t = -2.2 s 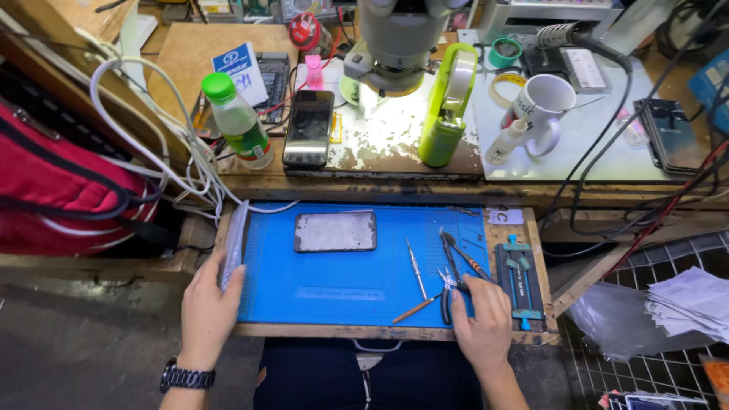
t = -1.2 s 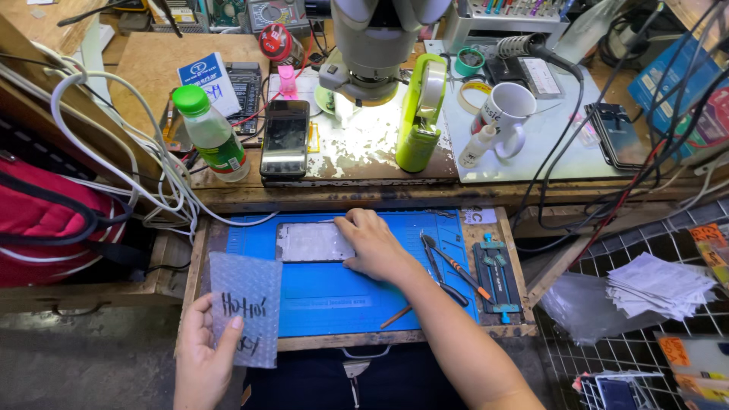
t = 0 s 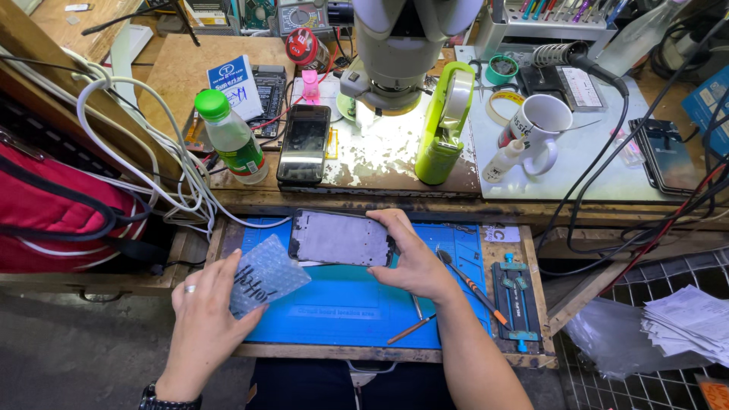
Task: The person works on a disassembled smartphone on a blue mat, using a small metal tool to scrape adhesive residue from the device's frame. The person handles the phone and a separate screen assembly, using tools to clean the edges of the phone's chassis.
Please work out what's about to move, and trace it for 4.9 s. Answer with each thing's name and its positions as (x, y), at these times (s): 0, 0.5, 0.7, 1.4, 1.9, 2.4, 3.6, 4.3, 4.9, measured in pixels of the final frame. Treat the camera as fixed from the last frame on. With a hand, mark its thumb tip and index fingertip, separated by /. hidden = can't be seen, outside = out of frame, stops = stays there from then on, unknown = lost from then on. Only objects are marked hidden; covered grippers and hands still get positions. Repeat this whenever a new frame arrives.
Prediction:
bubble wrap pouch with handwriting: (262, 280) (266, 282) (265, 283) (303, 287) (322, 267) (243, 270) (193, 240) stops
grey phone chassis with black rim: (341, 238) (342, 235) (343, 234) (328, 278) (324, 264) (242, 269) (227, 270) stops
screen assembly with flex cable: (313, 262) (313, 262) (313, 262) (313, 262) (313, 262) (339, 246) (307, 240) stops
left hand: (262, 309)/(235, 252) (265, 311)/(237, 251) (265, 311)/(238, 251) (297, 316)/(289, 252) (325, 294)/(299, 240) (260, 286)/(212, 257) (420, 261)/(407, 264) (372, 200)/(371, 192) (377, 205)/(375, 191)
right hand: (372, 271)/(366, 216) (371, 269)/(369, 214) (374, 269)/(371, 213) (369, 296)/(342, 240) (347, 299)/(352, 218) (367, 250)/(363, 223) (379, 209)/(399, 228) (381, 202)/(393, 220) (382, 203)/(382, 213)

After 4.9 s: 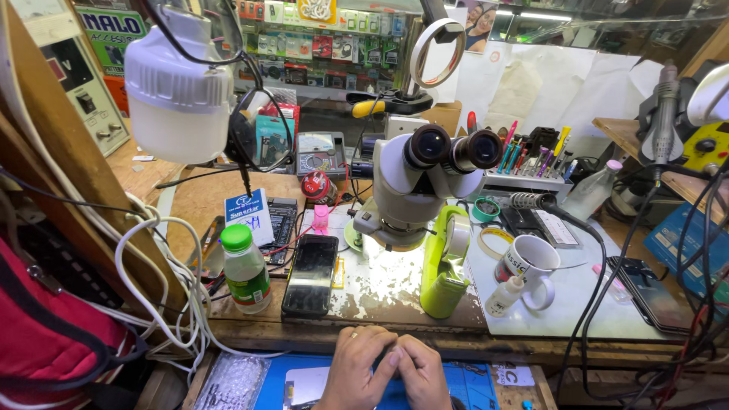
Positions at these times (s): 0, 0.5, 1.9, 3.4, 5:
left hand: (397, 355)/(393, 339) (398, 356)/(394, 342) (399, 347)/(400, 336) (410, 371)/(409, 357) outside
right hand: (397, 349)/(395, 359) (398, 350)/(392, 364) (395, 341)/(398, 368) outside/(468, 409) outside

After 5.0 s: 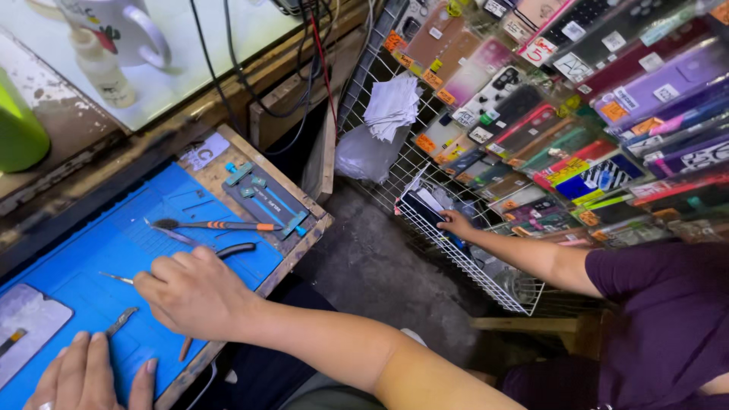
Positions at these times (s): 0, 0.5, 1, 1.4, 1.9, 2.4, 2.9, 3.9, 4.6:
copper-handled scraper knife: (186, 347) (186, 347) (186, 347) (186, 347) (186, 347) (186, 347) (190, 329) (212, 279) (211, 269)
small black-handled cutting pliers: (228, 252) (228, 252) (228, 252) (228, 252) (228, 252) (213, 253) (186, 278) stops
right hand: (154, 302)/(151, 291) (176, 295)/(176, 285) (172, 297)/(178, 294) (134, 298)/(124, 280) (141, 290)/(134, 272) (196, 291)/(178, 283) (211, 315)/(183, 313) (200, 289)/(193, 276) (192, 289)/(191, 278)

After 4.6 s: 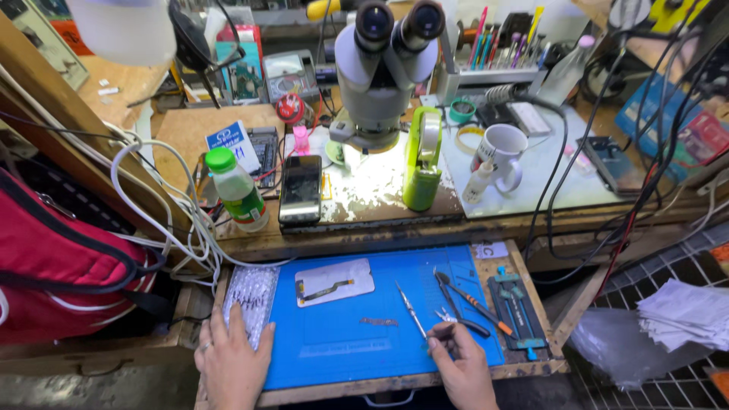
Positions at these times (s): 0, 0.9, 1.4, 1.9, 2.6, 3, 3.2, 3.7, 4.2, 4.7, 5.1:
bubble wrap pouch with handwriting: (249, 303) (266, 348) (273, 345) (290, 343) (330, 345) (250, 323) stops
grey phone chassis with black rim: (249, 304) (267, 348) (273, 343) (290, 340) (337, 339) (379, 296) (373, 321) (360, 350) (363, 347) stops
copper-handled scraper knife: (445, 338) (364, 333) (363, 329) (401, 261) (392, 309) (436, 275) (429, 297) (415, 332) (449, 342) (423, 339) (425, 341)
left hand: (270, 327)/(234, 304) (279, 367)/(234, 349) (286, 366)/(243, 350) (293, 376)/(259, 343) (324, 380)/(307, 337) (261, 356)/(226, 325) (270, 338)/(225, 314) (340, 383)/(331, 336) (343, 378)/(327, 323) (344, 374)/(332, 323) (343, 374)/(335, 334)
right hand: (431, 342)/(433, 334) (367, 341)/(368, 329) (379, 324)/(375, 321) (406, 270)/(398, 261) (377, 315)/(376, 310) (422, 286)/(416, 285) (414, 307)/(411, 309) (400, 342)/(405, 350) (437, 332)/(428, 325) (419, 344)/(416, 332) (418, 342)/(414, 332)

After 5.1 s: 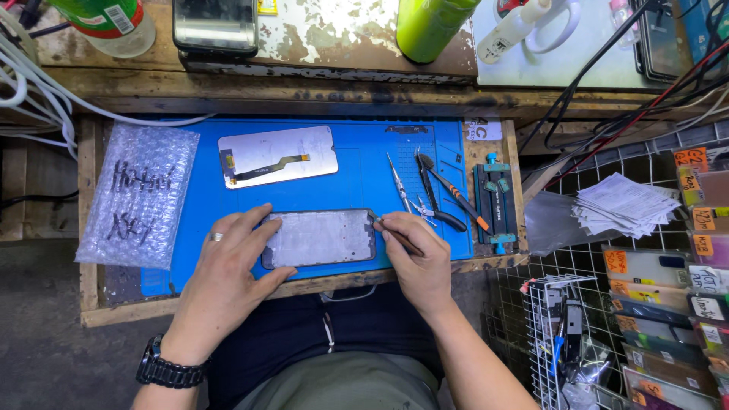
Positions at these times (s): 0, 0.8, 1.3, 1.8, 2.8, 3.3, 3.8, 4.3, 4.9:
grey phone chassis with black rim: (319, 238) (317, 240) (314, 236) (307, 233) (292, 235) (299, 234) (300, 235) (303, 236) (306, 235)
copper-handled scraper knife: (396, 235) (396, 234) (401, 222) (356, 208) (303, 212) (295, 215) (294, 219) (299, 221) (300, 221)
left hand: (289, 273)/(276, 224) (288, 275)/(274, 226) (289, 276)/(276, 231) (283, 270)/(272, 238) (278, 272)/(267, 243) (279, 270)/(266, 243) (279, 271)/(264, 242) (280, 271)/(246, 233) (281, 271)/(249, 234)
right hand: (386, 235)/(383, 223) (387, 235)/(384, 221) (386, 222)/(383, 209) (337, 214)/(331, 206) (283, 215)/(278, 208) (273, 218)/(271, 213) (274, 221)/(271, 215) stops

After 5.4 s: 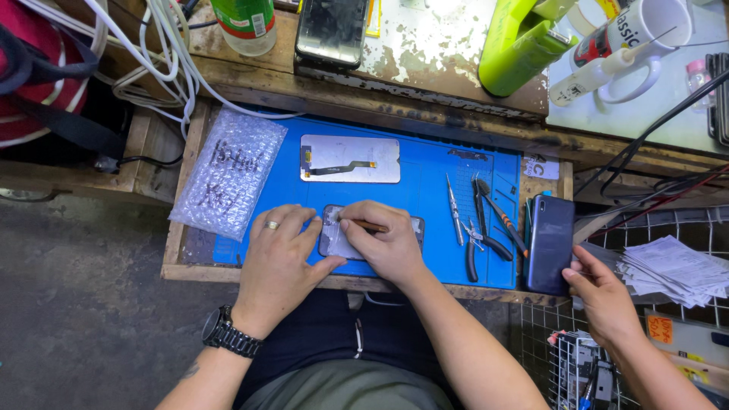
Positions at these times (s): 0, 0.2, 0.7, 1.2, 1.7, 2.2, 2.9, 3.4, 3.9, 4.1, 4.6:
copper-handled scraper knife: (364, 223) (366, 225) (363, 224) (363, 225) (360, 237) (360, 241) (361, 247) (362, 247) (364, 248) (366, 248) (431, 232)
left hand: (340, 264)/(319, 224) (340, 264)/(319, 225) (339, 264)/(318, 225) (340, 264)/(317, 218) (339, 265)/(315, 186) (337, 263)/(315, 186) (338, 259)/(318, 192) (337, 261)/(322, 194) (338, 261)/(324, 196) (337, 267)/(323, 198) (341, 267)/(337, 201)
right hand: (344, 223)/(342, 217) (345, 223)/(342, 218) (344, 225)/(340, 220) (343, 229)/(340, 224) (341, 237)/(337, 234) (341, 245)/(338, 241) (342, 252)/(338, 247) (342, 256)/(340, 255) (345, 258)/(344, 256) (347, 259)/(347, 258) (417, 232)/(414, 218)

